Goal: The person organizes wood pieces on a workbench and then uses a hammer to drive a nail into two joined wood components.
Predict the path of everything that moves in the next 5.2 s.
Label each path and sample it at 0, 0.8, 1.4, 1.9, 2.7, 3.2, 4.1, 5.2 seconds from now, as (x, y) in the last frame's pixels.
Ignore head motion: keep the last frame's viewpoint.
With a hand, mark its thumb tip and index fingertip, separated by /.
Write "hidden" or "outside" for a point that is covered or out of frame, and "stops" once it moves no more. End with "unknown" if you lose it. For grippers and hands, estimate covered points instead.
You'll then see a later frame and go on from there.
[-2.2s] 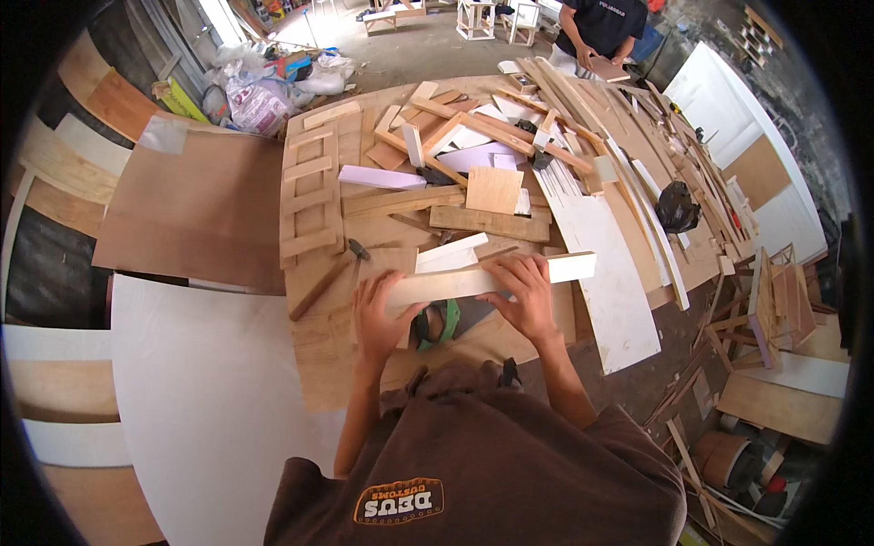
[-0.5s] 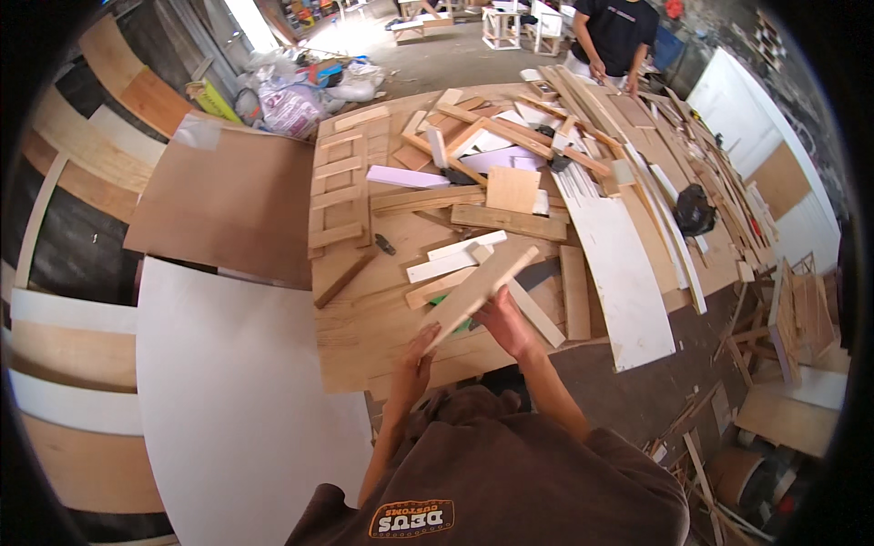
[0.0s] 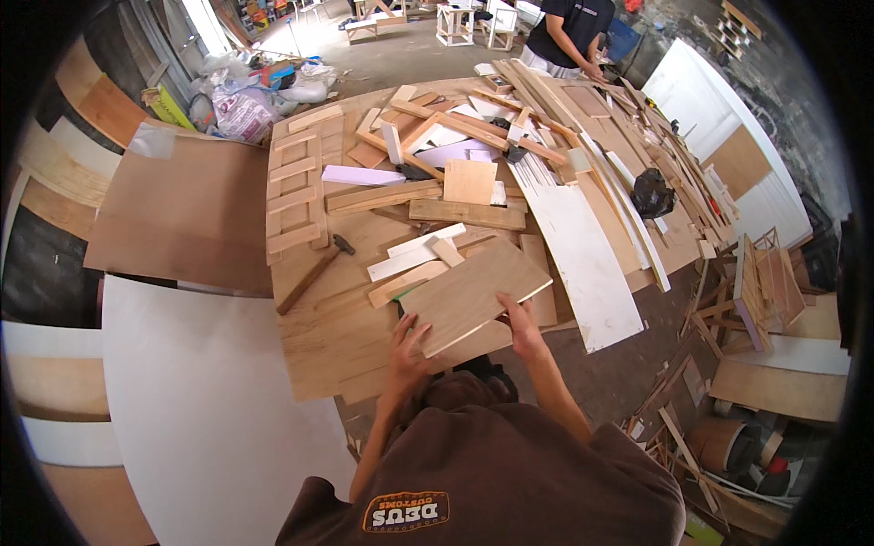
rectangular plywood panel: (474, 296) (392, 312) (404, 318) (402, 317) (413, 317) stops
short thick wooden plank: (537, 268) (537, 268) (538, 269) (506, 261) (508, 297) (576, 295) (685, 301) (708, 240)
left hand: (443, 356)/(427, 322) (370, 355)/(348, 346) (379, 355)/(353, 345) (377, 350)/(356, 346) (465, 340)/(453, 318) (551, 339)/(535, 311) (662, 316)/(651, 305) (703, 262)/(690, 245)
right hand: (499, 296)/(499, 288) (482, 314)/(482, 308) (519, 313)/(545, 290) (503, 319)/(513, 296) (522, 341)/(509, 333) (556, 354)/(560, 325) (688, 366)/(686, 361) (703, 256)/(703, 253)

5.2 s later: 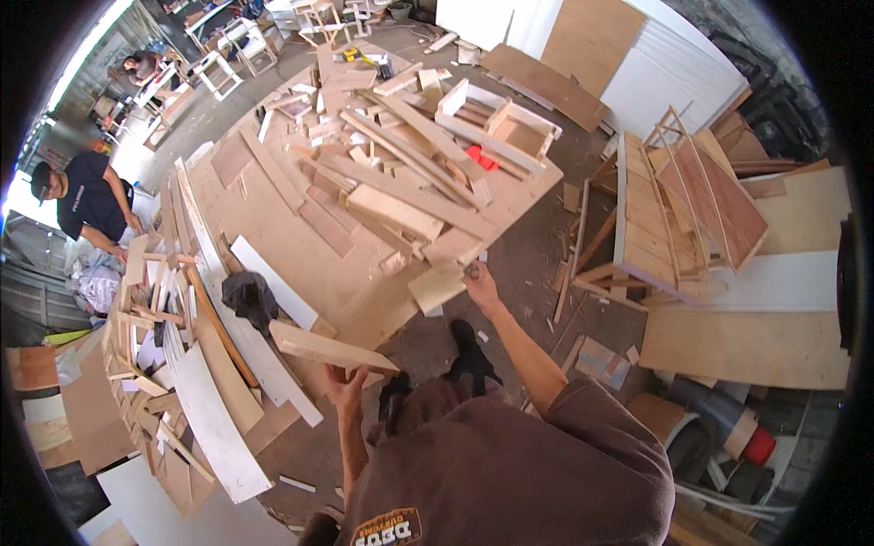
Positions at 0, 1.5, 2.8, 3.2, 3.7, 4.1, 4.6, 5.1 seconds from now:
short thick wooden plank: (332, 349) (377, 302) (349, 288) stops
long brown wooden strip: (407, 194) (407, 194) (331, 228) (249, 347) (262, 289) (312, 274) (291, 279) (286, 293)
left hand: (365, 369)/(333, 349) (414, 313)/(370, 305) (365, 272)/(322, 274) (231, 378)/(234, 326) (233, 359)/(188, 380) (248, 341)/(227, 321) (212, 354)/(205, 353) (212, 367)/(217, 365)
right hand: (460, 278)/(473, 261) (476, 232)/(492, 200) (438, 269)/(437, 249) (367, 307)/(347, 279) (319, 292)/(308, 260) (333, 281)/(298, 256) (329, 269)/(291, 254) (321, 275)/(288, 265)

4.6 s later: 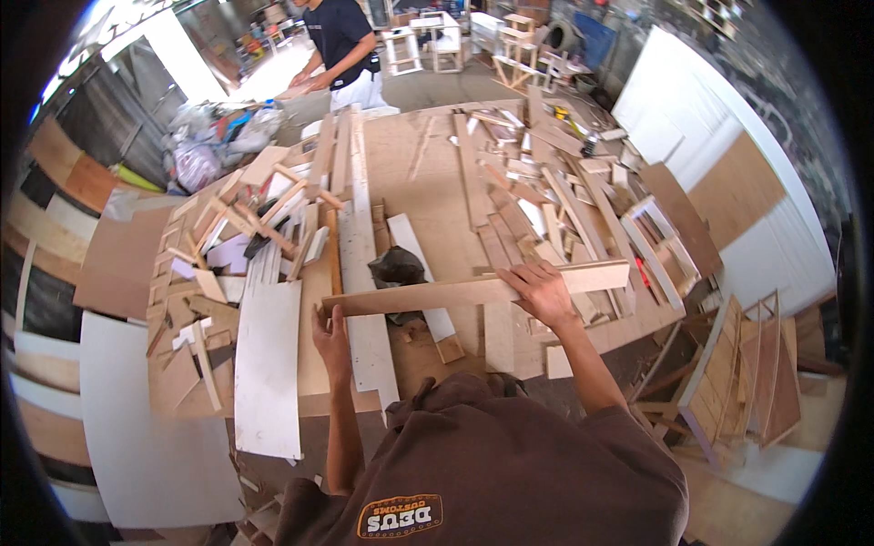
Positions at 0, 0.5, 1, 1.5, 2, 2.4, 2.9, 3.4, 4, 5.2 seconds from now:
long brown wooden strip: (475, 291) (462, 299) (457, 308) (521, 338) (582, 306) (561, 233) (552, 202) (553, 208) (568, 221) (568, 221)
long pale wooden plank: (604, 216) (604, 216) (604, 216) (604, 216) (604, 216) (604, 216) (604, 216) (604, 216) (597, 226) (583, 221)
left hand: (337, 309)/(320, 301) (324, 320)/(323, 319) (310, 328)/(310, 332) (383, 317)/(384, 324) (453, 285)/(444, 288) (499, 316)/(482, 314) (518, 315)/(505, 315) (552, 297)/(541, 298) (570, 273)/(561, 272) (551, 312)/(546, 311)
right hand: (519, 302)/(501, 271) (507, 303)/(490, 279) (500, 310)/(476, 289) (559, 353)/(548, 326) (606, 329)/(601, 301) (579, 289)/(585, 271) (555, 256)/(567, 242) (567, 262)/(571, 244) (594, 263)/(605, 243) (582, 282)/(586, 262)

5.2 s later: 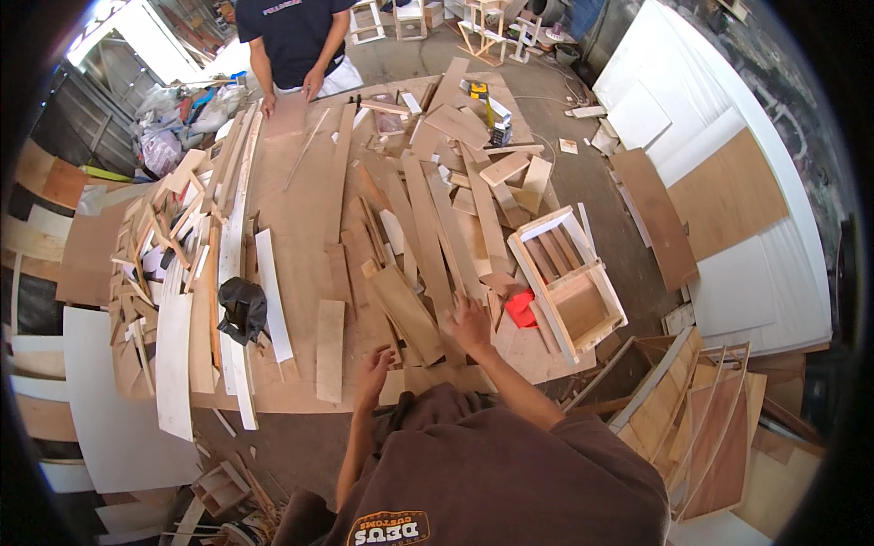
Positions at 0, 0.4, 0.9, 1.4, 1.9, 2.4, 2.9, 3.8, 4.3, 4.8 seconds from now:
long brown wooden strip: (429, 246) (429, 246) (429, 246) (417, 240) (411, 248) (336, 313) (295, 361) (355, 404) (333, 477) outside
long brown wooden strip: hidden hidden hidden hidden (421, 252) (350, 305) (314, 349) (379, 381) (348, 446) (342, 516)
long pale wooden plank: (455, 243) (443, 235) (500, 240) stops
left hand: (387, 352)/(391, 346) (385, 346)/(388, 340) (403, 335)/(398, 329) (407, 344)/(402, 336) (376, 330)/(376, 319) (333, 304)/(327, 287) (352, 354)/(331, 343) (259, 413)/(245, 394) (248, 504)/(242, 491) outside/(305, 535)
right hand: (449, 315)/(461, 290) (457, 310)/(470, 279) (445, 313)/(451, 282) (434, 302)/(454, 275) (455, 320)/(468, 299) (457, 352)/(447, 319) (381, 364)/(354, 339) (415, 372)/(385, 355) (387, 425)/(372, 414) (366, 501)/(354, 497)

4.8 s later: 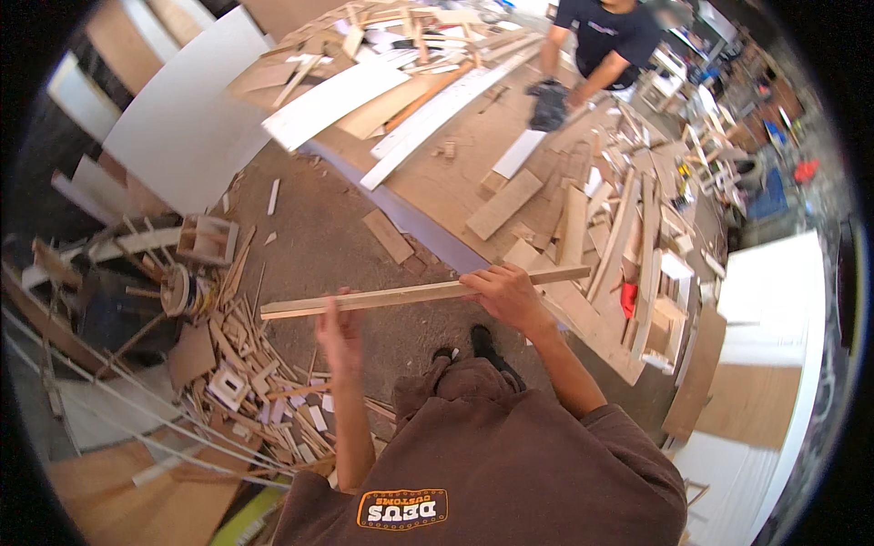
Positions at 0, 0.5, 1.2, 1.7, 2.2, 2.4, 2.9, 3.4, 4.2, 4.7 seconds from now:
long brown wooden strip: (426, 289) (397, 304) (395, 293) (403, 306) (390, 313) (402, 296) (459, 246) (455, 166) (470, 184) (467, 183)
long brown wooden strip: (426, 296) (398, 313) (395, 306) (402, 318) (390, 324) (401, 310) (459, 252) hidden hidden hidden
long narrow white board: (440, 112) (440, 112) (440, 112) (440, 112) (440, 112) (440, 112) (440, 112) (440, 112) (459, 88) (464, 97)
left hand: (330, 303)/(333, 296) (370, 308)/(371, 301) (396, 301)/(395, 289) (413, 314)/(413, 301) (391, 318)/(387, 303) (405, 307)/(402, 291) (437, 261)/(433, 251) (381, 225)/(376, 228) (390, 199)/(388, 179) (378, 199)/(386, 184)
right hand: (469, 298)/(469, 284) (457, 322)/(455, 291) (482, 336)/(484, 320) (468, 346)/(472, 328) (436, 342)/(445, 320) (447, 337)/(458, 313) (496, 289)/(512, 278) (478, 207)/(493, 212) (466, 214)/(482, 227) (447, 204)/(469, 210)

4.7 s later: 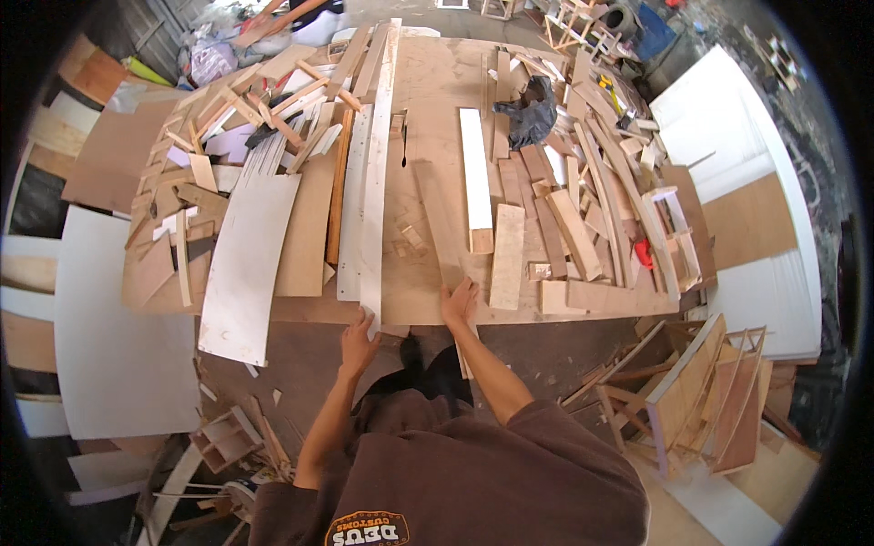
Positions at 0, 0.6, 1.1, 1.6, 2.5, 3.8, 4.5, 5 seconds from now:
long brown wooden strip: (445, 253) (440, 254) (422, 258) (401, 234) (429, 257) (421, 265) stops
long brown wooden strip: hidden hidden (444, 273) (436, 246) (465, 255) (452, 264) stops
left hand: (380, 335)/(372, 313) (464, 335)/(445, 322) (443, 334)/(419, 329) (431, 333)/(406, 330) (435, 338)/(416, 324) (513, 305)/(494, 280) (507, 314)/(492, 291) (514, 311)/(497, 291)
right hand: (444, 287)/(466, 277) (513, 338)/(519, 323) (476, 311)/(473, 290) (449, 317)/(445, 290) (473, 329)/(477, 310) (562, 288)/(558, 274) (586, 251)/(587, 237) (556, 257)/(554, 235)

